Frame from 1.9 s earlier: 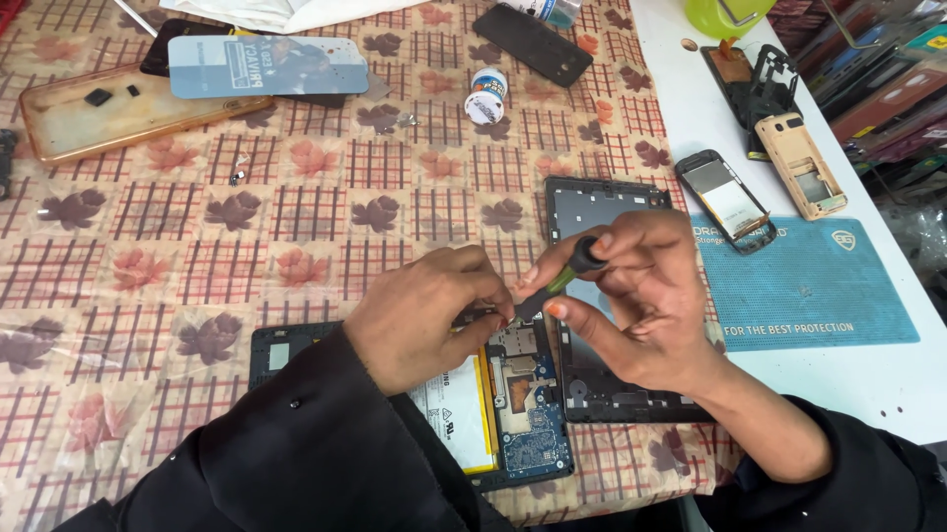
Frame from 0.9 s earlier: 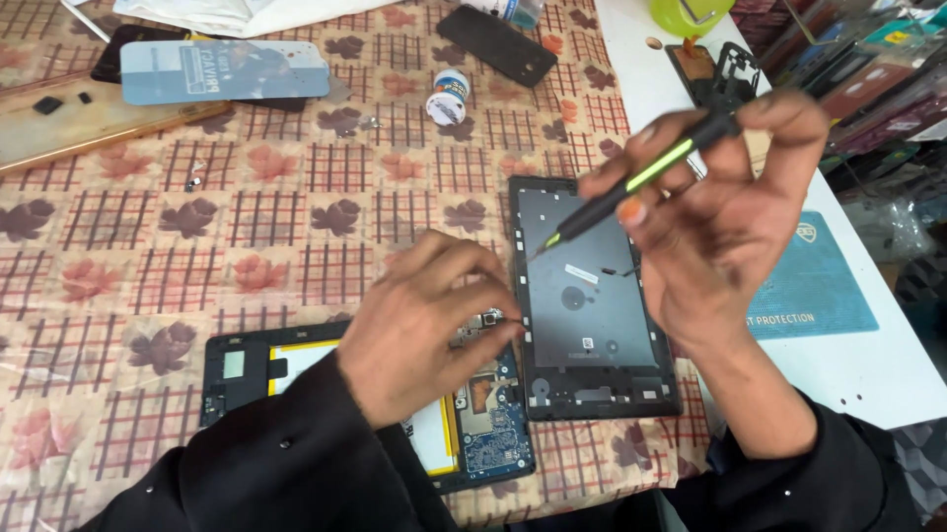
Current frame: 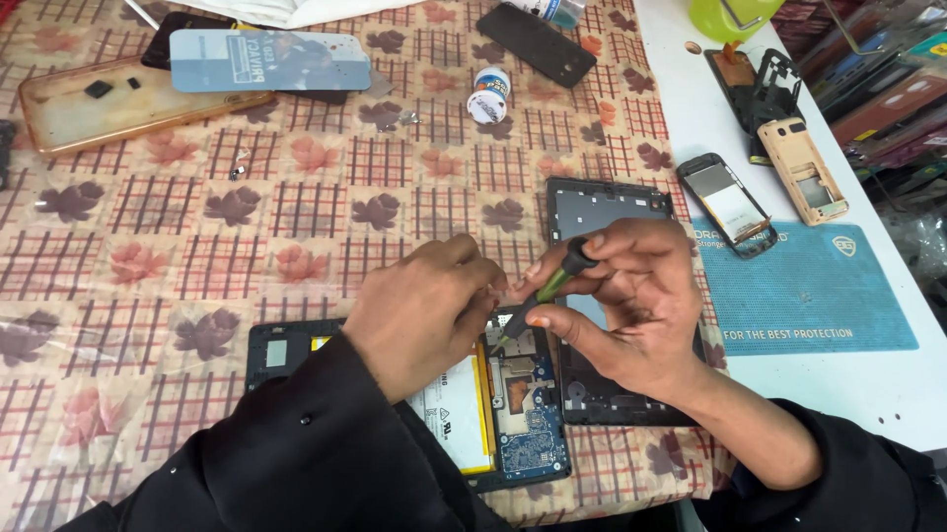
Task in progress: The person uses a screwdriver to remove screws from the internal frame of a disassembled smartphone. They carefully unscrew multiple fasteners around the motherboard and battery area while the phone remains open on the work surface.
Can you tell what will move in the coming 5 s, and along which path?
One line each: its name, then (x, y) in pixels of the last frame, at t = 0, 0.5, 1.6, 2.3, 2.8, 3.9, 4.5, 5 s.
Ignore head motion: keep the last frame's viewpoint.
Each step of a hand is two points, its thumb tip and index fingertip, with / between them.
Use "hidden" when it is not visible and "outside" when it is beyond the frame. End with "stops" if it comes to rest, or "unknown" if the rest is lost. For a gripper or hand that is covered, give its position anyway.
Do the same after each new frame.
black and green screwdriver: (542, 296) (543, 293) (544, 305) (531, 317) (541, 299) (540, 298) (546, 305) (546, 307)
left hand: (489, 299)/(491, 291) (488, 300)/(488, 295) (489, 301)/(490, 297) (486, 303)/(491, 296) (485, 330)/(501, 292) (484, 344)/(488, 338) (476, 351)/(493, 343) (473, 350)/(491, 342)
right hand: (545, 315)/(591, 245) (550, 310)/(596, 245) (533, 332)/(595, 261) (517, 347)/(567, 283) (547, 325)/(594, 257) (544, 334)/(591, 263) (553, 326)/(596, 265) (550, 326)/(591, 264)

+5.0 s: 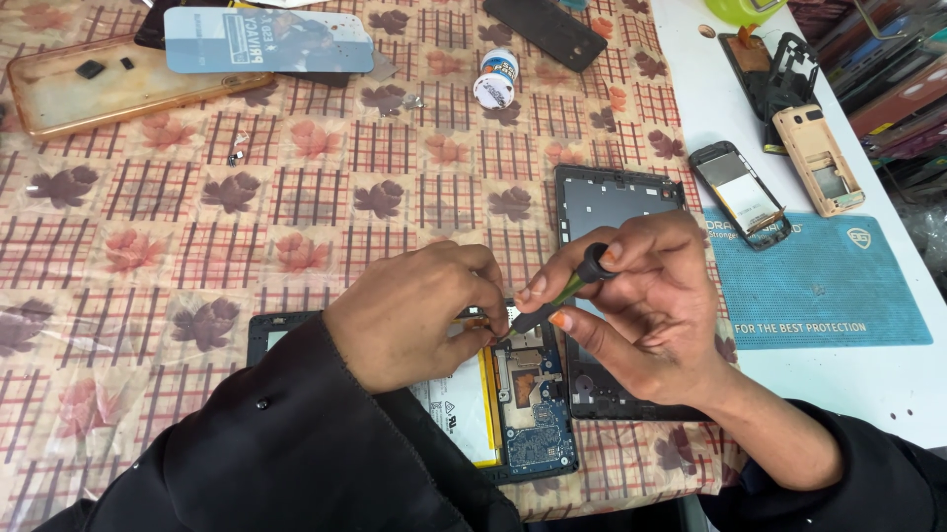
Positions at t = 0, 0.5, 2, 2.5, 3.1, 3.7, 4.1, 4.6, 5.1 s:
black and green screwdriver: (556, 299) (552, 298) (631, 238) (618, 254) (586, 286) (569, 302) (569, 300) (569, 302) (563, 296)
left hand: (480, 342)/(498, 333) (481, 341)/(497, 333) (480, 341)/(495, 317) (481, 336)/(489, 314) (501, 330)/(493, 320) (498, 333)/(495, 321) stops
right hand: (561, 318)/(605, 254) (556, 322)/(608, 259) (636, 244)/(717, 175) (620, 268)/(690, 189) (582, 305)/(635, 228) (568, 322)/(621, 248) (569, 321)/(621, 247) (568, 323)/(615, 250) (570, 313)/(607, 252)

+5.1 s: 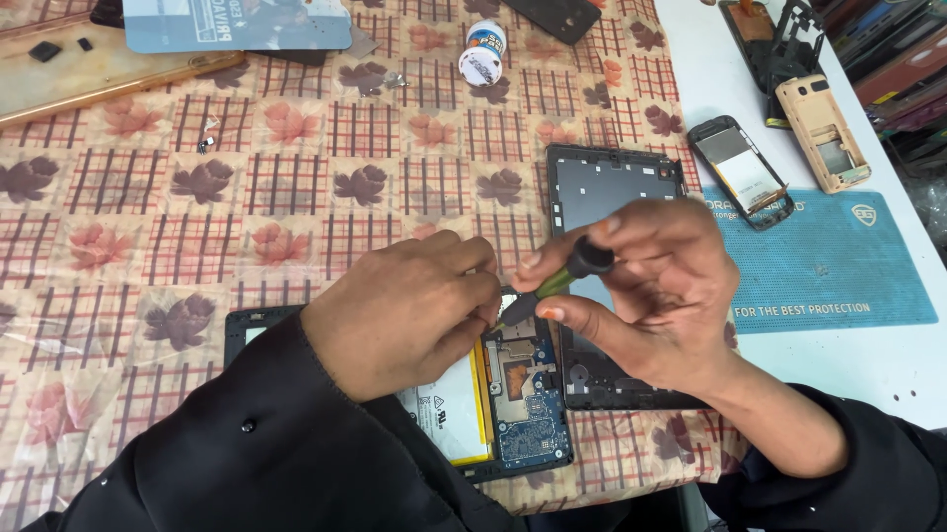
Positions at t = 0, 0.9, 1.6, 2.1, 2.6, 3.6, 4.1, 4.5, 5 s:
black and green screwdriver: (547, 288) (551, 283) (646, 222) (680, 237) (579, 287) (585, 225) (585, 222) (579, 225) (578, 231)
left hand: (482, 329)/(479, 316) (479, 345)/(473, 332) (516, 338)/(515, 303) (529, 373)/(545, 280) (486, 498)/(509, 283) (494, 354)/(513, 233) (488, 278)/(514, 239) (487, 306)/(511, 285) (489, 306)/(512, 287)
right hand: (556, 305)/(593, 241) (553, 308)/(605, 232) (639, 249)/(767, 152) (666, 259)/(800, 152) (568, 324)/(608, 244) (576, 244)/(638, 170) (573, 244)/(632, 171) (565, 248)/(627, 172) (560, 252)/(623, 179)

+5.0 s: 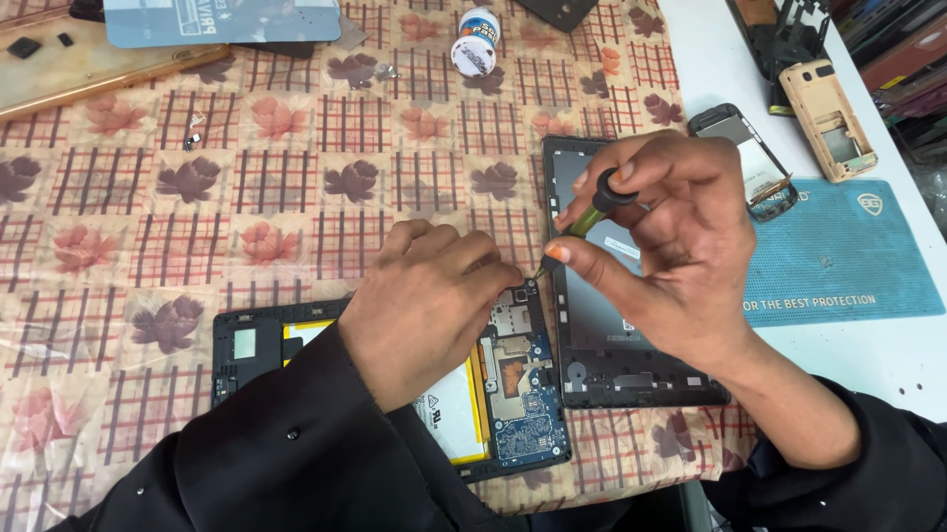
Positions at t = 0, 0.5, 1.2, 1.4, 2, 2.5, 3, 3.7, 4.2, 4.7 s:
black and green screwdriver: (580, 226) (581, 218) (585, 203) (579, 206) (575, 212) (594, 224) (614, 291) (644, 258) (608, 220) (581, 246)
opened tablet with exposed battery and circuit board: (389, 393) (389, 393) (389, 393) (389, 393) (389, 393) (389, 393) (389, 393) (389, 393) (377, 387) (372, 375)
left hand: (490, 303)/(513, 283) (506, 308)/(517, 283) (508, 304)/(518, 281) (507, 304)/(518, 280) (506, 307)/(523, 272) (521, 315)/(519, 293) (513, 295)/(519, 282) (506, 505)/(563, 246) (516, 473)/(577, 249) (516, 425)/(530, 212)
right hand: (561, 248)/(627, 172) (580, 237)/(626, 167) (569, 235)/(631, 136) (567, 244)/(622, 149) (568, 240)/(622, 168) (597, 234)/(667, 147) (555, 296)/(552, 265) (612, 279)/(621, 267) (617, 243)/(640, 132) (563, 270)/(633, 192)

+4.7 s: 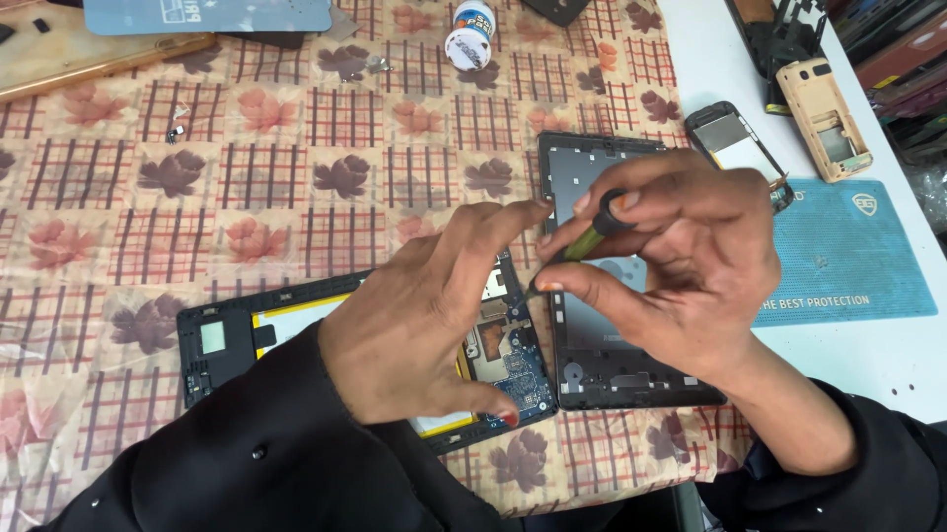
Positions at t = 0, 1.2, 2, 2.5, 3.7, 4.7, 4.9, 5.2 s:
black and green screwdriver: (580, 248) (563, 264) (567, 264) (569, 269) (580, 300) (599, 232) (609, 228) (635, 217)
left hand: (511, 427)/(529, 213) (487, 321)/(511, 294) (499, 325)/(508, 305) (511, 326)/(507, 306) (533, 409)/(532, 351) (548, 405)/(565, 316) (546, 400)/(559, 319) (547, 381)/(552, 303)
right hand: (561, 271)/(634, 195) (565, 283)/(616, 221) (562, 292)/(615, 224) (574, 285)/(624, 224) (589, 309)/(618, 240) (611, 219)/(664, 156) (628, 208)/(683, 148) (659, 203)/(731, 132)

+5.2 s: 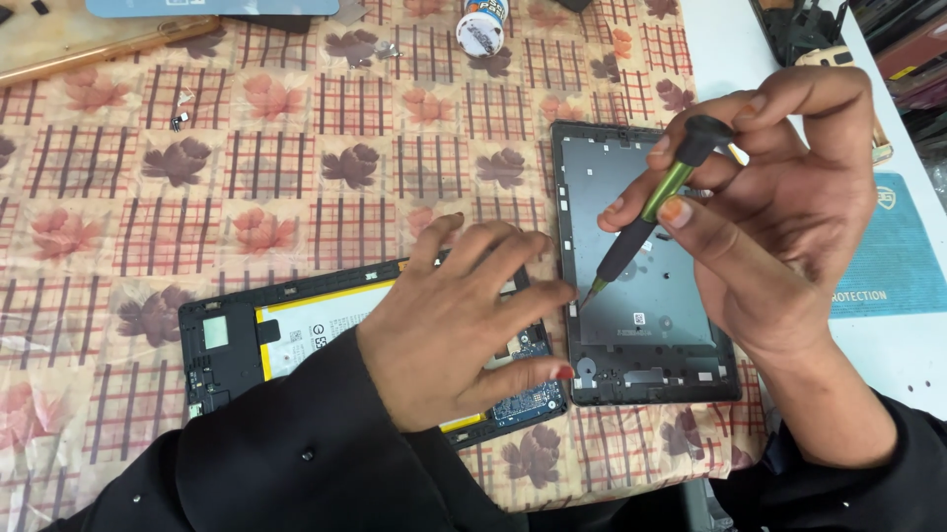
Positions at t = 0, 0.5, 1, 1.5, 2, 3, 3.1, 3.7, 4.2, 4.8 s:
black and green screwdriver: (651, 211) (590, 259) (579, 274) (575, 286) (580, 294) (577, 302) (574, 296) (578, 294) (638, 240) (677, 216)
left hand: (557, 377)/(562, 298) (489, 275)/(522, 245) (498, 284)/(523, 249) (500, 284)/(523, 250) (503, 313)/(520, 286) (509, 337)/(516, 317) (508, 339)/(515, 318) (502, 350)/(517, 323) (534, 333)/(531, 309) (510, 300)/(555, 264)
right hand: (676, 196)/(754, 124) (603, 258)/(646, 186) (590, 282)/(636, 212) (583, 307)/(633, 240) (580, 333)/(622, 261) (577, 333)/(631, 264) (574, 332)/(628, 260) (580, 322)/(638, 248) (643, 255)/(740, 164) (666, 230)/(800, 138)

